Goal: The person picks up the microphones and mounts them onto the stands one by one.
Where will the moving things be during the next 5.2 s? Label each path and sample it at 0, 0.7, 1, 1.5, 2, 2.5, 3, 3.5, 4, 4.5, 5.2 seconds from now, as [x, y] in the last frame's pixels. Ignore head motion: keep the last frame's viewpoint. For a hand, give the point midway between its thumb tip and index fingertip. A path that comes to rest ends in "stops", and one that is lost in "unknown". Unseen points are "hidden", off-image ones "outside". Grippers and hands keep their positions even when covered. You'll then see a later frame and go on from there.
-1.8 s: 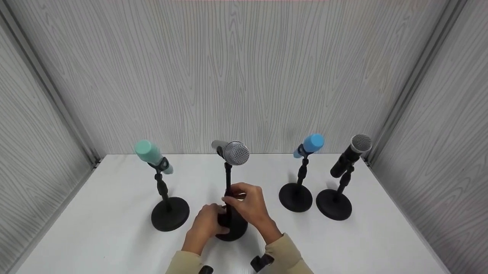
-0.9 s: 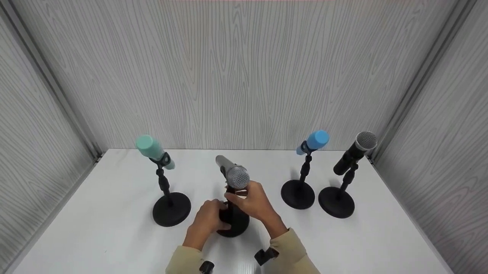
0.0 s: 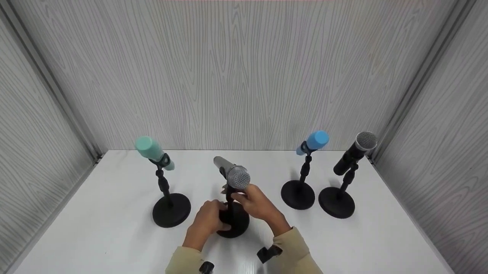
right hand: [226, 187] [226, 188] [224, 186] [223, 188] [226, 187] [227, 188] [227, 188] [228, 189] [227, 189] [230, 205] [233, 216]

